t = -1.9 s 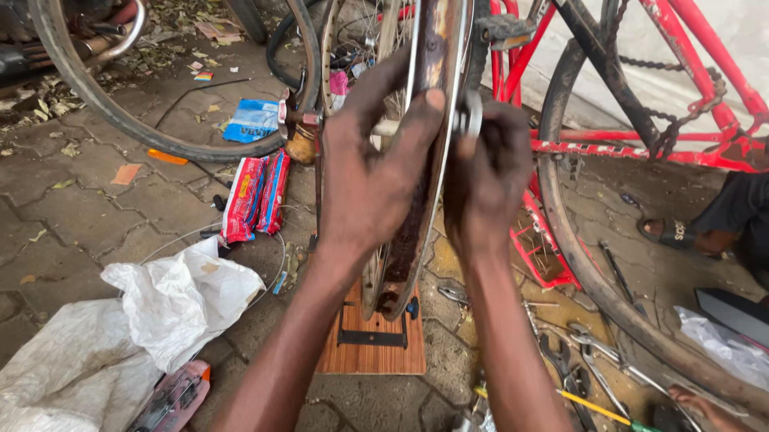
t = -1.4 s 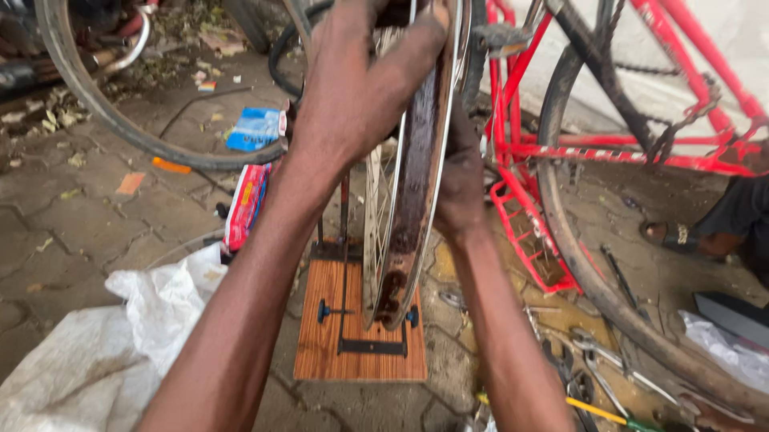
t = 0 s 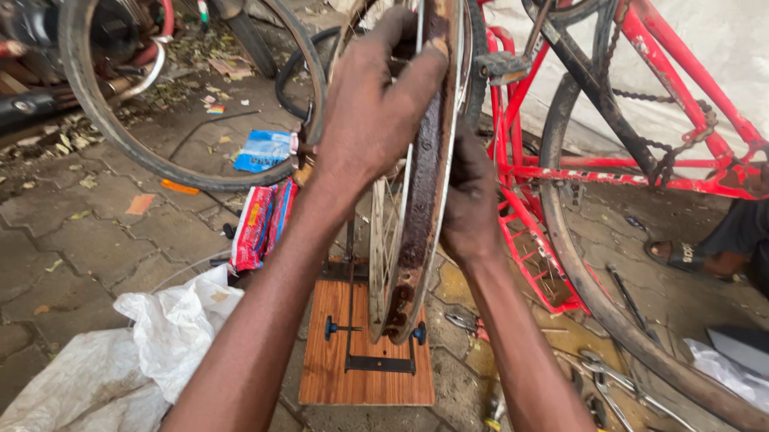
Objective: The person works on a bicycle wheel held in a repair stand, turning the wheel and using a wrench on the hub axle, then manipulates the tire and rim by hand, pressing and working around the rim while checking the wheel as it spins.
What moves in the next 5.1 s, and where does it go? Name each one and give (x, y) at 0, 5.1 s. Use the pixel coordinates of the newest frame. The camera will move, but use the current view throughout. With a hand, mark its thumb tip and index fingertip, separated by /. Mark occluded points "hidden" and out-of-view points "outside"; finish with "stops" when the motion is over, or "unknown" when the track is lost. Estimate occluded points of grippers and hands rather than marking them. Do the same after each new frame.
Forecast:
rusty spoked bicycle wheel rim: (423, 162) (388, 241)
left hand: (435, 50)/(429, 34) (393, 327)/(392, 328)
right hand: (418, 167)/(429, 130) (477, 161)/(487, 169)

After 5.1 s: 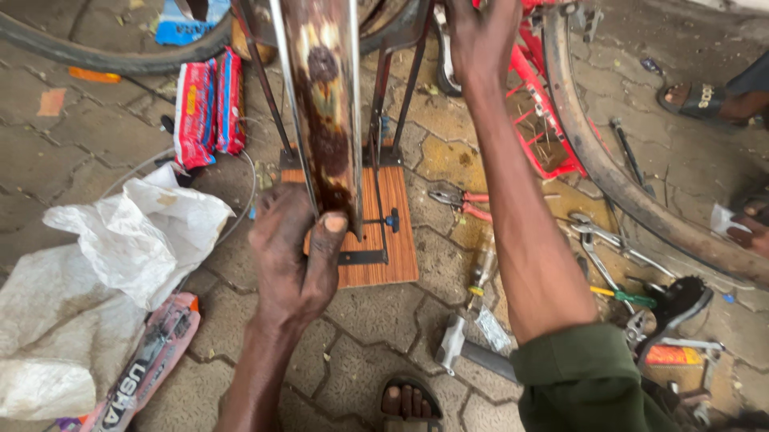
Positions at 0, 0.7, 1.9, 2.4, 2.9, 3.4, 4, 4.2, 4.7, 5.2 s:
rusty spoked bicycle wheel rim: (322, 102) (308, 101) (330, 78) outside outside outside outside outside outside outside
round metal spoke wrench: hidden (446, 190) (400, 149) hidden hidden hidden hidden hidden hidden hidden
left hand: (339, 214)/(348, 214) (338, 171)/(321, 161) (339, 221)/(306, 152) outside outside outside outside outside outside (390, 59)/outside
right hand: outside (446, 200)/(447, 190) (385, 175)/(408, 119) outside outside outside outside outside outside outside

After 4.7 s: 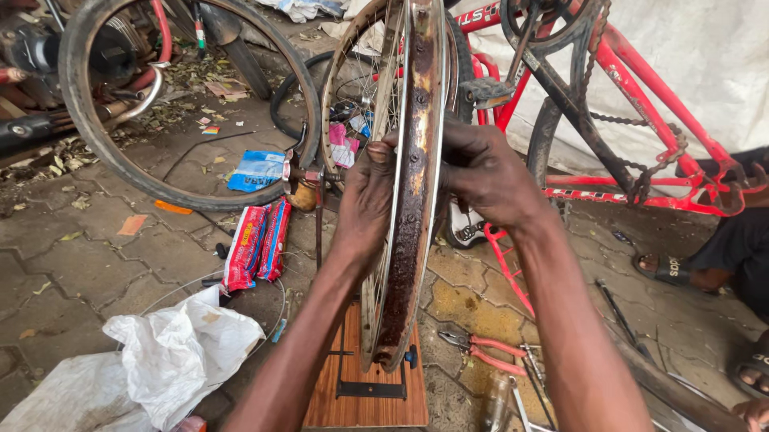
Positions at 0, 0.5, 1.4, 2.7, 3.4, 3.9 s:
left hand: (382, 147)/(419, 146) (436, 248)/(395, 155) (445, 231)/(436, 167) (454, 211)/(396, 113) (409, 77)/(400, 130) (413, 76)/(397, 124)
right hand: (420, 176)/(400, 141) (438, 159)/(434, 151) (423, 160)/(433, 122) (435, 147)/(441, 106) (413, 181)/(399, 162) (408, 179)/(397, 174)

